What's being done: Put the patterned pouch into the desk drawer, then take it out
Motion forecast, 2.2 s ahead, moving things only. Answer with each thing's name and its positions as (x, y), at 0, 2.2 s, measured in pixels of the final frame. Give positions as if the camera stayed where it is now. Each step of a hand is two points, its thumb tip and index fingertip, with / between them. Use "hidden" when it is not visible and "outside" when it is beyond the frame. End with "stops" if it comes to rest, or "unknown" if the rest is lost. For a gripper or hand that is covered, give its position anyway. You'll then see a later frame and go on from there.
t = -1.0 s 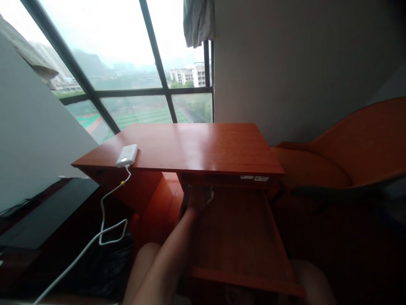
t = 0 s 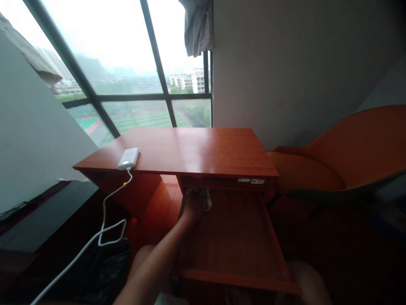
grey patterned cloth pouch: (200, 200) (196, 214)
left hand: (202, 207)/(199, 194) (196, 228)/(197, 215)

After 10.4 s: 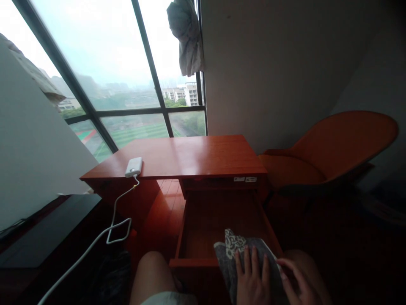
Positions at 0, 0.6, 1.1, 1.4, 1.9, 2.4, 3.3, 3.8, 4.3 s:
grey patterned cloth pouch: (244, 258) (245, 260) (203, 257) (199, 256) (231, 259) (269, 258) (290, 239) (266, 217) (262, 212)
left hand: (268, 281)/(266, 255) (176, 254)/(175, 242) (172, 253)/(177, 245) (171, 250)/(176, 246) (177, 253)/(178, 246) (177, 253)/(179, 246) (177, 251)/(178, 245) (177, 247)/(178, 242) (175, 246)/(177, 241)

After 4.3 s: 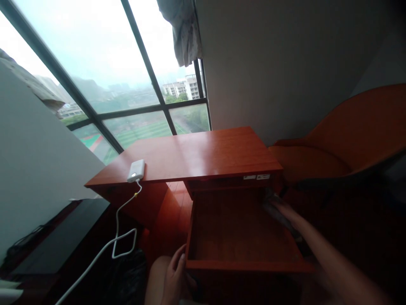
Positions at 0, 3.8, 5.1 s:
grey patterned cloth pouch: (278, 212) hidden (297, 240)
red-brown wooden desk drawer: (239, 230) (238, 236) (235, 222)
left hand: (185, 254)/(186, 247) (188, 273)/(185, 249) (193, 241)/(190, 229)

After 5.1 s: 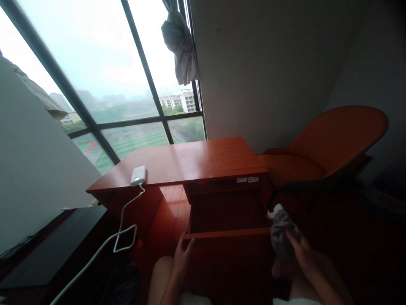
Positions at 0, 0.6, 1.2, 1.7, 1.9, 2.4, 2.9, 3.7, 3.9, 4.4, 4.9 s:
grey patterned cloth pouch: (283, 233) (231, 236) (202, 238) (206, 237) (206, 237) (224, 237) (263, 233) (227, 235) (206, 236) (220, 232) (265, 232)
left hand: (192, 239)/(188, 230) (192, 243)/(189, 233) (188, 246)/(186, 234) (189, 247)/(189, 235) (189, 248)/(188, 235) (189, 251)/(188, 236) (191, 251)/(189, 237) (188, 253)/(188, 237) (190, 254)/(189, 235) (191, 251)/(188, 236) (191, 250)/(188, 234)
right hand: (288, 232)/(286, 223) (217, 247)/(211, 229) (190, 253)/(182, 233) (197, 248)/(194, 232) (198, 248)/(195, 232) (218, 249)/(211, 231) (273, 239)/(259, 227) (216, 244)/(207, 226) (193, 238)/(188, 227) (212, 239)/(203, 229) (256, 240)/(262, 230)

